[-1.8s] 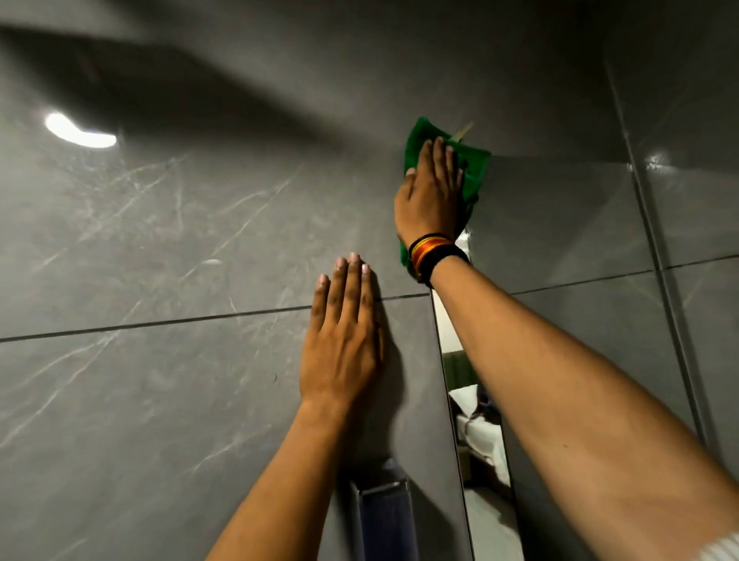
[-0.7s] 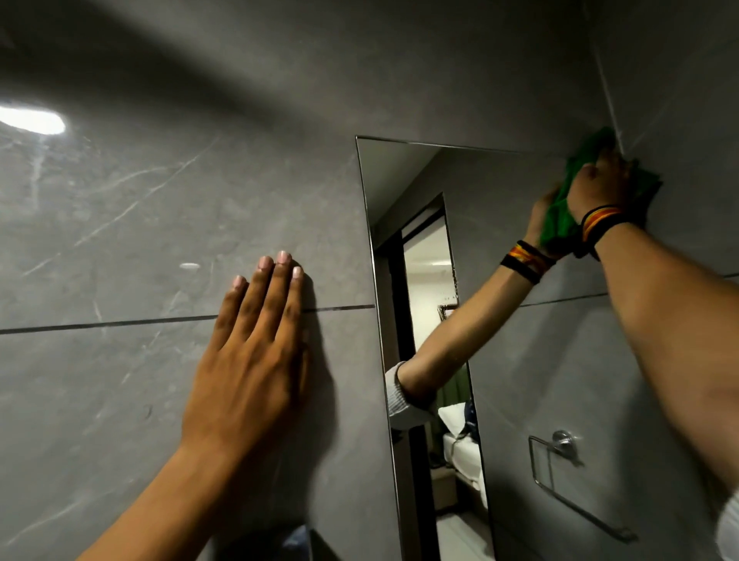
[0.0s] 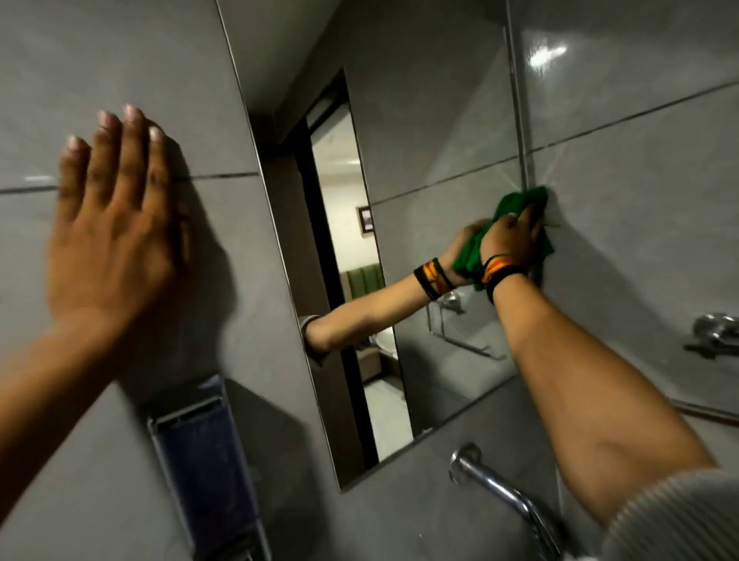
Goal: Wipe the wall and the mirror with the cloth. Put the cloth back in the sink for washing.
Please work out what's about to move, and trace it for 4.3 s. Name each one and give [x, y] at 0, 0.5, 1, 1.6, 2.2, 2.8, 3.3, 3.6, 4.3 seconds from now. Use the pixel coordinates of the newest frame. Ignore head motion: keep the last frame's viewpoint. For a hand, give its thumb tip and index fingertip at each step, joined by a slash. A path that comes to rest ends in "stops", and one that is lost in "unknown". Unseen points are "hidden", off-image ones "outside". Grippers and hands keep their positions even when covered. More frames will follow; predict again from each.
green cloth: [508, 226] [521, 335] [448, 361] [352, 407] [193, 51] outside outside outside outside
left hand: [174, 212]/[144, 130] [176, 213]/[147, 131] [178, 200]/[145, 125] [178, 207]/[145, 129] outside unknown

